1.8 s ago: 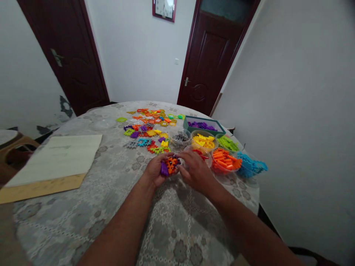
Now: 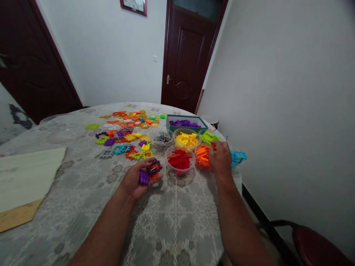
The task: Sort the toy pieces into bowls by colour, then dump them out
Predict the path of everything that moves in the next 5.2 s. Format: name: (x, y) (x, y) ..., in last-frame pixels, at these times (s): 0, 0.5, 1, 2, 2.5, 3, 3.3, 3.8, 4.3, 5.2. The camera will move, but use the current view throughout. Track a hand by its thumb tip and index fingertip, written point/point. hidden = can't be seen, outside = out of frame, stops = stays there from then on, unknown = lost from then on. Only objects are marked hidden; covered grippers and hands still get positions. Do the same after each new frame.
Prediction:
purple ridged block: (144, 177) (144, 177) (145, 179) (144, 179) (141, 177) (118, 172) (119, 172) (126, 174) (133, 174) (137, 173)
orange frame piece: (154, 175) (155, 175) (157, 179) (154, 174) (149, 170) (123, 162) (126, 162) (136, 164) (143, 161) (175, 147)
purple square frame piece: (154, 166) (155, 167) (156, 169) (165, 174) (181, 124) hidden hidden hidden hidden hidden
small dark purple piece: hidden hidden hidden hidden hidden (144, 166) (147, 169) (173, 113) hidden hidden
left hand: (152, 165)/(153, 158) (152, 166)/(153, 158) (154, 163)/(157, 159) (152, 161)/(156, 159) (147, 160)/(149, 159) (116, 156)/(117, 155) (112, 157)/(118, 154) (124, 157)/(131, 153) (134, 157)/(142, 153) (136, 162)/(140, 155)
right hand: (212, 147)/(211, 143) (218, 148)/(214, 143) (164, 173)/(159, 160) (166, 163)/(169, 173) (181, 123)/(181, 124) (152, 168)/(148, 169) (151, 173)/(150, 171) (174, 117)/(173, 112) (143, 177)/(138, 173) (177, 149)/(174, 142)

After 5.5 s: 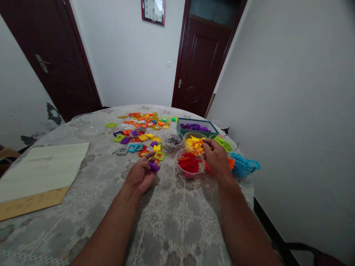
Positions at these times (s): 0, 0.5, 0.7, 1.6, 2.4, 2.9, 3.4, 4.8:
purple ridged block: (153, 167) (164, 159) (163, 159) (167, 161) (196, 121) hidden hidden hidden
orange frame piece: (198, 146) (222, 151) (222, 154) hidden hidden hidden hidden hidden
blue toothed piece: (135, 148) (135, 148) (135, 148) (135, 148) (135, 148) (135, 148) (135, 148) (132, 173)
lime green toothed piece: (119, 138) (119, 138) (119, 138) (119, 138) (119, 138) (119, 138) hidden (111, 159)
left hand: (152, 168)/(152, 153) (162, 161)/(159, 153) (161, 160)/(159, 154) (166, 162)/(163, 157) (149, 155)/(147, 156) (137, 154)/(137, 150) (129, 135)/(122, 131) (146, 149)/(143, 146)
right hand: (206, 143)/(203, 140) (227, 148)/(224, 148) (228, 150)/(225, 150) (189, 155)/(187, 150) (195, 122)/(196, 117) (141, 185)/(142, 167) (142, 193)/(134, 186) (143, 192)/(134, 185)

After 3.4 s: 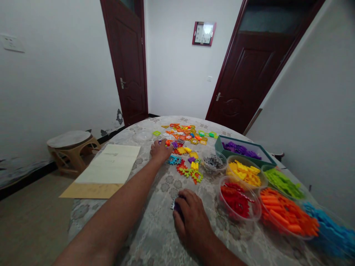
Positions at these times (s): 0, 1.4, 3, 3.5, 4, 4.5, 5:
flat purple toothed tile: (205, 225) (205, 225) (205, 225) (205, 225) (205, 225) (205, 201) (201, 204)
purple ridged block: (167, 149) (167, 149) (167, 149) (172, 205) (187, 195) (185, 197) (184, 195)
blue toothed piece: (175, 160) (170, 185) (164, 204) (173, 214) (180, 212) (186, 209) (185, 202)
lime green toothed piece: hidden (154, 164) hidden hidden hidden (179, 184) hidden
left hand: (172, 145)/(166, 140) (185, 162)/(182, 158) (165, 180)/(162, 174) (182, 223)/(176, 190) (195, 202)/(189, 184) (195, 228)/(188, 187) (190, 204)/(188, 195)

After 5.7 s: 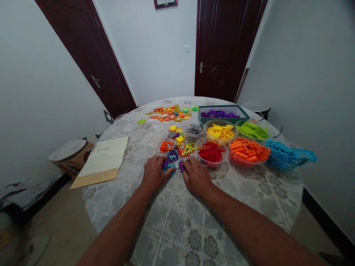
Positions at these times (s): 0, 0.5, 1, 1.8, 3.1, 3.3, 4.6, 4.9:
purple ridged block: (165, 163) (167, 167) (162, 161) (154, 152) hidden hidden hidden hidden
blue toothed piece: (169, 168) hidden hidden (156, 156) (158, 154) stops
grey toothed piece: hidden hidden (161, 182) (161, 182) (160, 190) (173, 169) hidden hidden
grey square frame piece: (174, 167) (174, 167) (174, 167) (174, 167) (174, 167) (174, 167) (176, 168) (180, 150)
right hand: (184, 171)/(182, 166) (184, 171)/(182, 166) (186, 166)/(183, 164) (183, 170)/(177, 164) (164, 191)/(162, 185) (171, 172)/(170, 172) (178, 173)/(178, 163) (186, 172)/(182, 164)

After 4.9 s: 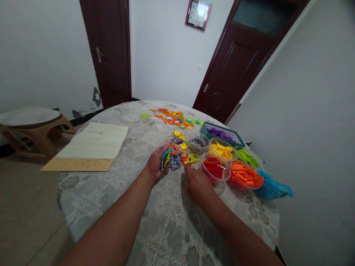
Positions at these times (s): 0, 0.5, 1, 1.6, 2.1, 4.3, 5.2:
purple ridged block: hidden (170, 147) (170, 151) (171, 154) (177, 155) hidden hidden
blue toothed piece: (165, 157) (168, 154) (170, 158) (243, 158) (281, 170) hidden hidden
lime green toothed piece: (167, 159) (169, 161) (168, 165) (168, 163) (173, 164) (174, 167) (248, 150)
grey lattice piece: (162, 164) (163, 167) (164, 167) (164, 167) (166, 167) hidden (176, 160)
grey square frame piece: (188, 157) (202, 131) hidden hidden hidden hidden hidden
left hand: (170, 147)/(169, 150) (165, 143)/(172, 151) (168, 145)/(172, 157) (172, 155)/(175, 153) (179, 158)/(178, 150) unknown
right hand: (189, 181)/(184, 172) (204, 136)/(202, 128) (173, 159)/(167, 155) (250, 161)/(243, 159) (285, 173)/(282, 170) (178, 169)/(170, 167) (254, 150)/(251, 148)

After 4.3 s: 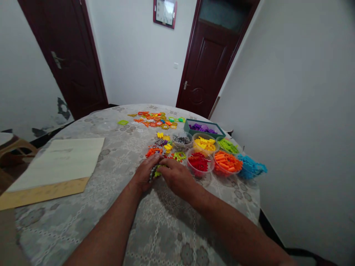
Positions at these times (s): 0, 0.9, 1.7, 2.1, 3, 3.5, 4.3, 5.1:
lime green toothed piece: (158, 171) (227, 140) hidden hidden hidden hidden hidden hidden
grey lattice piece: hidden (160, 163) (168, 167) (180, 139) hidden hidden hidden hidden
bunch of orange and dark toothed pieces: (155, 153) (155, 153) (155, 153) (155, 153) (155, 153) (158, 156) (162, 158) (159, 156)
lime green lattice piece: (178, 156) (178, 156) (178, 156) (178, 156) (180, 155) (177, 156) hidden (170, 165)
right hand: (162, 173)/(154, 172) (232, 139)/(230, 137) (173, 171)/(168, 166) (184, 138)/(181, 134) (165, 166)/(172, 155) (164, 167)/(168, 160) (166, 169)/(166, 163) (169, 166)/(163, 161)

